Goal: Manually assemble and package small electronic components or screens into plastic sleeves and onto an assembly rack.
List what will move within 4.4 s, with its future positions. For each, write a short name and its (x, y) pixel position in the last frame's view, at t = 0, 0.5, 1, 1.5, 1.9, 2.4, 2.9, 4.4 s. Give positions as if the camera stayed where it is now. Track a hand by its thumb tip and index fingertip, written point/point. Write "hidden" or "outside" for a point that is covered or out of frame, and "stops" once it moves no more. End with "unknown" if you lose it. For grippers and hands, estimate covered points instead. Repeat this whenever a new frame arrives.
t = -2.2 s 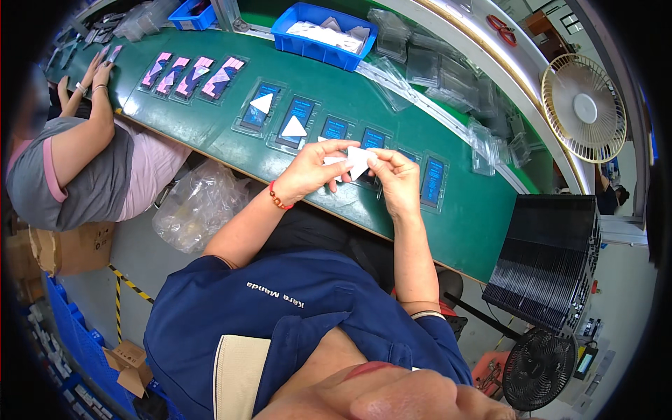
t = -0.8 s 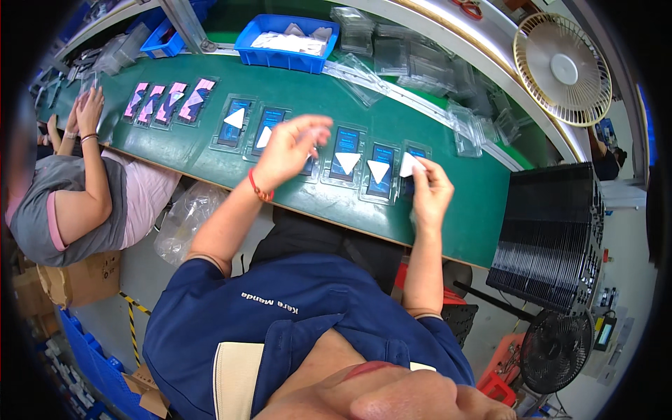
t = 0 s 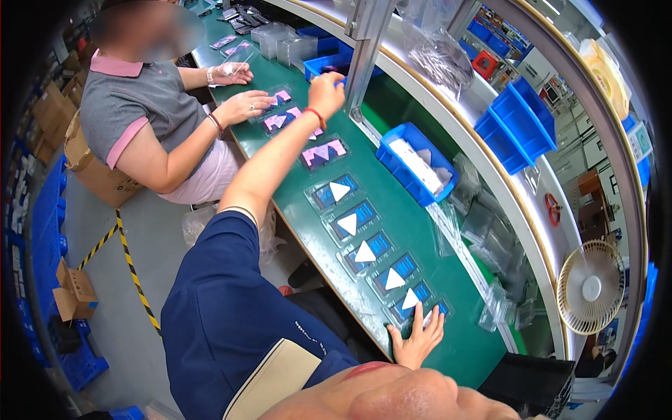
stack of pink and purple cards: hidden hidden hidden hidden hidden (371, 146) (342, 226) (306, 211)
left hand: (344, 86)/(344, 79) (333, 70)/(330, 69) (339, 73)/(336, 71) (337, 70)/(334, 68) (330, 58)/(327, 56) (343, 150)/(356, 128) (344, 225)/(358, 217) (311, 217)/(320, 216)

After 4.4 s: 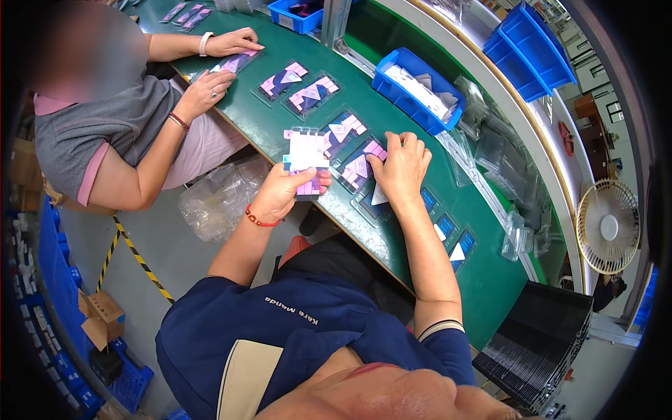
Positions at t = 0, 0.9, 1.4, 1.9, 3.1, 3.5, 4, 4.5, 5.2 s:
stack of pink and purple cards: (306, 161) (351, 179) (371, 189) (404, 212) (285, 35) outside (308, 5) (308, 5) hidden
clear tray with battery: (340, 133) (340, 133) (340, 133) (340, 133) (340, 133) (340, 133) (340, 133) (340, 133) (255, 64)
clear tray with battery: (360, 164) (360, 164) (360, 164) (360, 164) (360, 164) (360, 164) (360, 164) (360, 164) (275, 80)
clear tray with battery: (375, 197) (375, 197) (375, 197) (375, 197) (375, 197) (375, 197) (375, 197) (350, 167) (292, 94)
clear tray with battery: (422, 203) (422, 203) (422, 203) (422, 203) (422, 203) (422, 203) (422, 203) (422, 203) (320, 117)
clear tray with battery: (442, 228) (442, 228) (442, 228) (442, 228) (442, 228) (442, 228) (442, 228) (442, 228) (345, 141)
clear tray with battery: (460, 250) (460, 250) (460, 250) (460, 250) (452, 250) (451, 259) (450, 253) (434, 235) (373, 163)
pink and purple card: (340, 133) (340, 133) (340, 133) (340, 133) (340, 133) (340, 133) (340, 133) (340, 133) (254, 65)
pink and purple card: (361, 164) (364, 161) (364, 161) (364, 161) (364, 161) (364, 161) (364, 161) (364, 161) (274, 80)
left hand: (314, 166)/(322, 162) (348, 188)/(360, 181) (369, 186)/(381, 186) (403, 224)/(408, 218) (293, 35)/(288, 30) (300, 0)/outside (298, 54)/(294, 51) (344, 184)/(327, 152) (311, 120)/(285, 98)
right hand: (373, 158)/(389, 136) (388, 183)/(408, 167) (413, 204)/(435, 186) (424, 222)/(444, 209) (459, 254)/(483, 247) (458, 267)/(476, 264) (462, 260)/(470, 255) (450, 245)/(451, 238) (397, 173)/(396, 167)

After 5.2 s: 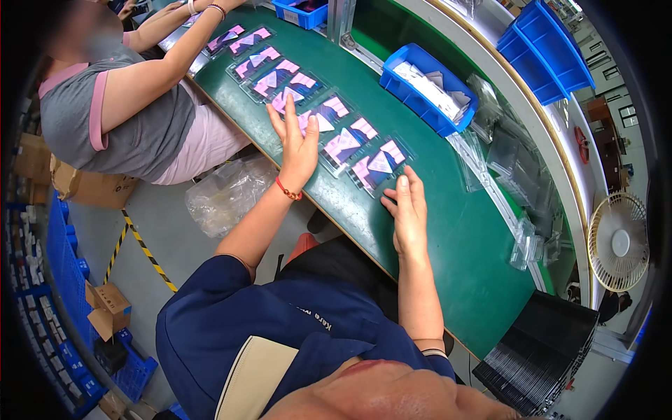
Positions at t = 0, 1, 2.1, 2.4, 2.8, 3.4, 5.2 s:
clear tray with battery: (275, 78) (274, 64) stops
clear tray with battery: (293, 92) (285, 77) stops
clear tray with battery: (323, 115) (303, 94) stops
clear tray with battery: (350, 141) (320, 111) stops
clear tray with battery: (379, 164) (362, 124) (355, 125) stops
pink and purple card: (275, 78) (264, 63) stops
black plastic tray: hidden hidden (551, 415) outside (418, 394) (439, 393) (462, 392)
left hand: (315, 119)/(288, 95) (361, 170)/(352, 131) (426, 220)/(426, 216) (428, 220)/(428, 216) (422, 216)/(422, 213) (431, 229)/(431, 224) (461, 241)/(457, 245)
right hand: (404, 175)/(404, 168) (429, 200)/(434, 181) outside (429, 396)/(433, 405) (417, 365)/(419, 371) (421, 354)/(424, 354) (481, 273)/(500, 272)

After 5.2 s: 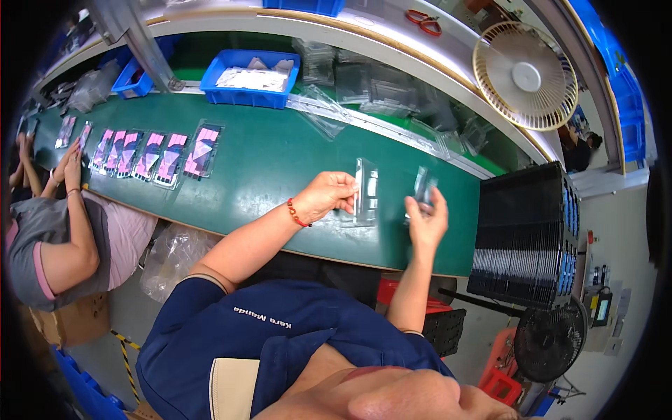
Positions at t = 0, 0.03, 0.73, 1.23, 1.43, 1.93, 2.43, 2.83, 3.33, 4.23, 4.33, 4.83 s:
clear plastic tray: (423, 191) (427, 197) (444, 210) stops
clear plastic tray: hidden hidden (362, 183) (400, 204) (418, 202) stops
clear plastic tray: (361, 193) (360, 194) (356, 185) (371, 201) (379, 201) (398, 211) stops
clear plastic tray: hidden hidden hidden hidden hidden (327, 112) (344, 165) (354, 189) stops
clear plastic tray: (323, 112) (323, 112) (323, 112) (323, 112) (323, 112) (321, 111) (325, 163) (316, 180) stops
clear plastic tray: hidden hidden hidden hidden hidden hidden hidden (350, 86) (348, 106) (342, 180) (341, 172) (339, 173)
left hand: (356, 184)/(355, 191) (357, 186)/(356, 193) (355, 175)/(361, 180) (370, 197)/(367, 203) (367, 201)/(364, 208) (326, 148)/(324, 142) (305, 155)/(309, 161) (296, 171)/(291, 167) (299, 175)/(296, 162) (331, 174)/(334, 176) (327, 167)/(331, 169) (332, 174)/(335, 180)
right hand: (403, 200)/(426, 188) (414, 202)/(440, 194) (352, 192)/(376, 150) (390, 208)/(407, 176) (394, 198)/(417, 173) (330, 140)/(343, 120) (342, 184)/(348, 169) (350, 129)/(361, 116) (374, 122)/(382, 119) (346, 155)/(358, 134) (335, 168)/(359, 132) (332, 179)/(353, 131)

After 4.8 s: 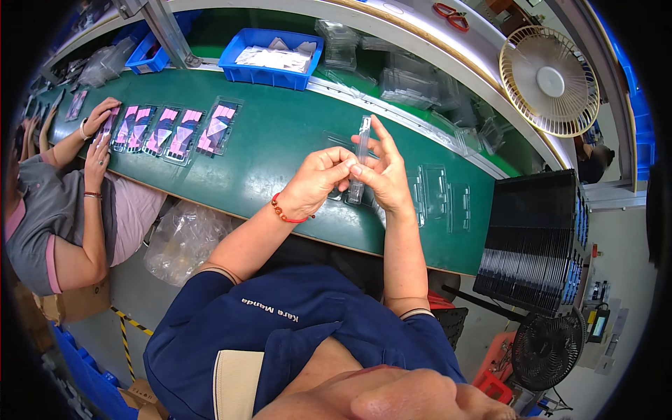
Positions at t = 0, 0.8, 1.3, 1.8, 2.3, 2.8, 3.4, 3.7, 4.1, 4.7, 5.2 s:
clear plastic tray: (416, 197) (416, 197) (416, 197) (414, 209) (400, 195) stops
clear plastic tray: (359, 160) (290, 151) (295, 151) stops
stack of black and blue batteries: hidden hidden hidden hidden (580, 273) (580, 284) (578, 274) (570, 272) (588, 226) (586, 221) (578, 212)
left hand: (351, 161)/(353, 167) (277, 142)/(271, 133) (319, 165)/(310, 138) (381, 223)/(396, 206) (375, 212)/(384, 202) (373, 209)/(379, 202) (372, 209)/(379, 205) (372, 209)/(378, 206) (370, 208)/(370, 206) stops
right hand: (351, 166)/(374, 119) (450, 193)/(473, 196) (442, 203)/(469, 205) (434, 196)/(464, 189) (579, 270)/(582, 272) (584, 273)/(585, 280) (574, 267)/(579, 277) (564, 264)/(568, 267) (588, 213)/(595, 220) (581, 212)/(591, 221) (573, 208)/(585, 213)

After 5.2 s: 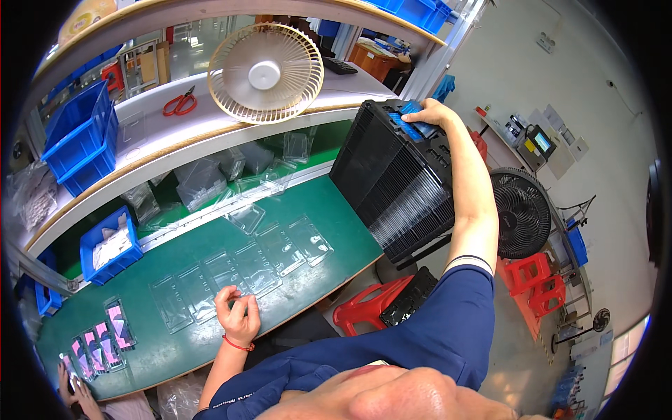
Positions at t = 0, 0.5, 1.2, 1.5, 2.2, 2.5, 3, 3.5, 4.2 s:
black and blue battery: hidden hidden hidden (220, 312) (164, 308) stops
black and blue battery: hidden hidden hidden hidden (176, 336) (197, 280) (187, 294) stops
black and blue battery: hidden hidden hidden hidden hidden (189, 323) (211, 306) (225, 276) (220, 274)
black and blue battery: hidden hidden hidden hidden hidden hidden (201, 317) (214, 305) (257, 268)
stack of black and blue batteries: (414, 117) (405, 117) (322, 179) (214, 310) (172, 340) (179, 329) (194, 321) (201, 315) (220, 301)
left hand: (250, 297)/(249, 298) (251, 299)/(250, 300) (288, 313)/(273, 275) (234, 325)/(234, 302) (195, 343)/(189, 327) (199, 332)/(198, 317) (222, 327)/(212, 306) (225, 322)/(218, 303) (238, 308)/(236, 294)
right hand: (403, 120)/(422, 108) (390, 121)/(412, 112) (304, 180)/(307, 174) (210, 307)/(207, 298) (178, 310)/(170, 290) (198, 279)/(188, 259) (213, 305)/(196, 283) (225, 279)/(220, 254) (252, 269)/(259, 246)

